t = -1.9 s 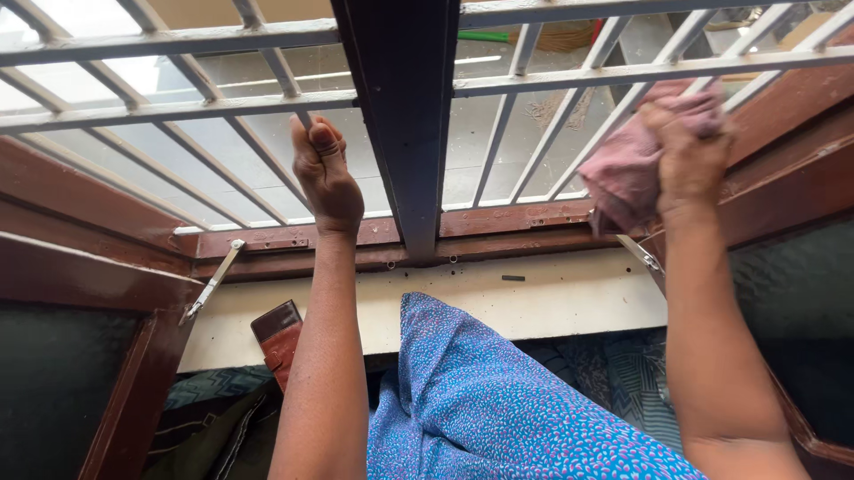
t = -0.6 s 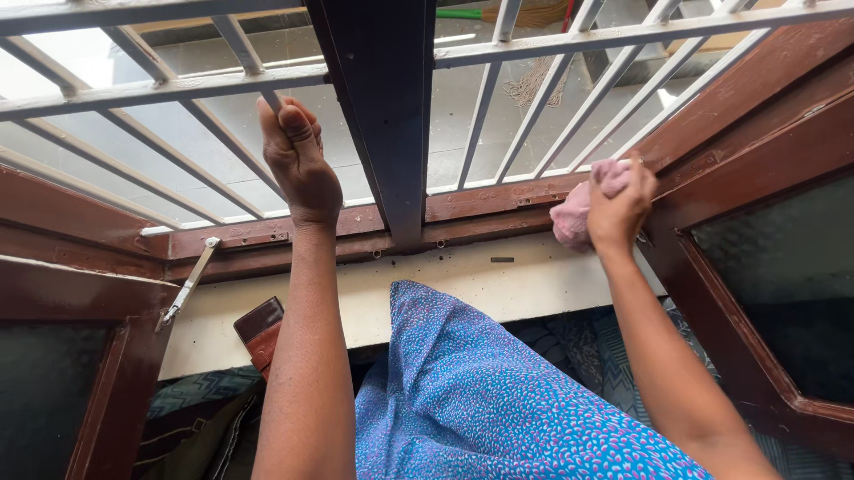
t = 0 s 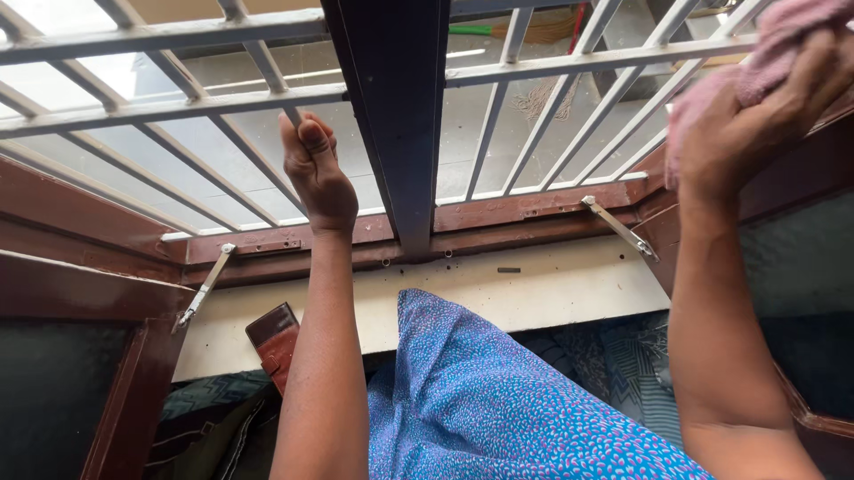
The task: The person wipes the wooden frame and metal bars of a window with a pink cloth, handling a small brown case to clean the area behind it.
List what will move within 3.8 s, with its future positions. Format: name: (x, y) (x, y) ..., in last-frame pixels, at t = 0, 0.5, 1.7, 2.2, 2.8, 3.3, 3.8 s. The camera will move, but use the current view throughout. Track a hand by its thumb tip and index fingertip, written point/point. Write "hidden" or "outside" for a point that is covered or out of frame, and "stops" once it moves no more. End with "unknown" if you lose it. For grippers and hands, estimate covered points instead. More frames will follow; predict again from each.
pink cloth: (761, 67) (461, 92) (821, 29) (802, 47) (646, 103) (470, 99) (547, 134)
right hand: (747, 80)/(798, 26) (447, 141)/(446, 96) outside outside (664, 97)/(736, 22) (458, 161)/(461, 107) (561, 145)/(554, 109)

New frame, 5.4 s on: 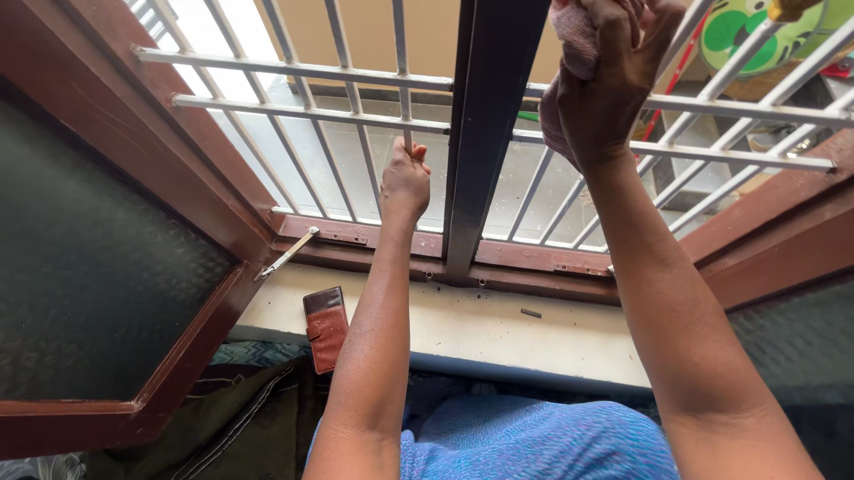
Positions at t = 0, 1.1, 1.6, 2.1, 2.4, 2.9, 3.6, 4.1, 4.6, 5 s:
pink cloth: (571, 60) (543, 50) (526, 115) (412, 252) (213, 93) (258, 99) (422, 43) (387, 87) (389, 221) (414, 219)
left hand: (413, 154)/(419, 154) (512, 469)/(517, 478) (435, 410)/(441, 382) (422, 257)/(415, 238) (236, 102)/(199, 98) (308, 117)/(265, 102) (428, 94)/(438, 53) (389, 139)/(424, 96) (389, 236)/(384, 197) (408, 229)/(414, 195)
right hand: (579, 46)/(592, 1) (547, 48)/(547, 23) (525, 111)/(521, 93) (451, 243)/(417, 223) (426, 263)/(430, 254) (406, 279)/(415, 263) (399, 283)/(407, 264) (418, 286)/(423, 267) (414, 293)/(421, 275) (400, 312)/(405, 298)

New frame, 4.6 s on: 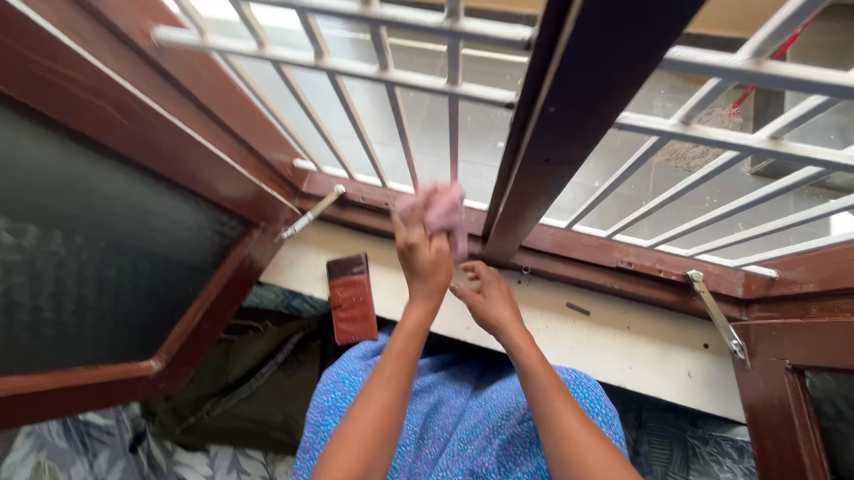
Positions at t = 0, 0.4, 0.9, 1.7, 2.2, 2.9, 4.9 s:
pink cloth: (438, 213) (465, 213) (429, 145) (390, 174) (323, 120) (272, 84) hidden
left hand: (435, 229)/(436, 186) (457, 222)/(470, 185) (449, 154)/(418, 132) (408, 173)/(372, 157) (345, 121)/(301, 107) (298, 105)/(262, 82) unknown
right hand: (453, 288)/(463, 269) (435, 305)/(442, 289) (422, 312)/(426, 295) (416, 313)/(424, 299) (417, 315)/(424, 301) (415, 314)/(422, 300) (424, 308)/(429, 296)

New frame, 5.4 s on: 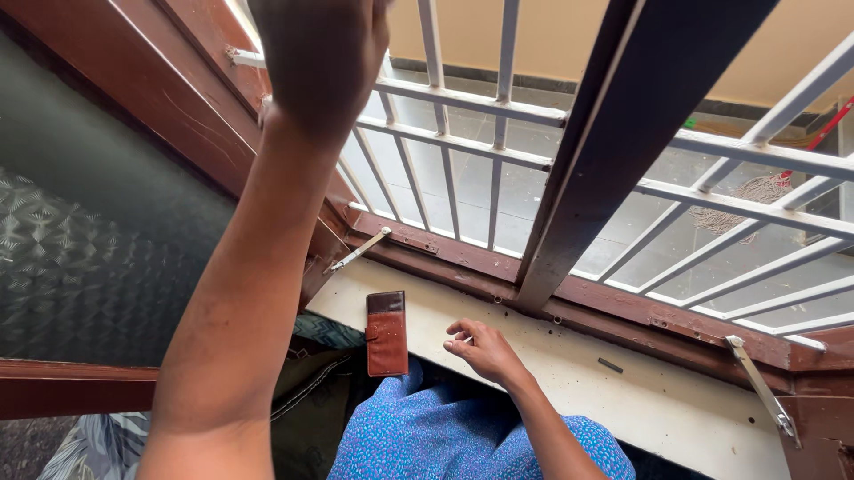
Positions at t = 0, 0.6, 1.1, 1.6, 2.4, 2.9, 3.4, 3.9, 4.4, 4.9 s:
pink cloth: hidden (465, 57) (547, 115) (461, 287) (478, 291) (512, 311) (509, 323) (506, 334) (494, 337) (496, 330)
right hand: (445, 345)/(451, 334) (448, 347)/(453, 335) (450, 348)/(454, 336) (480, 310)/(483, 302) (463, 321)/(493, 277) (511, 314)/(508, 296) (500, 320)/(501, 299) (497, 328)/(501, 308) (484, 329)/(487, 308) (487, 323)/(485, 309)

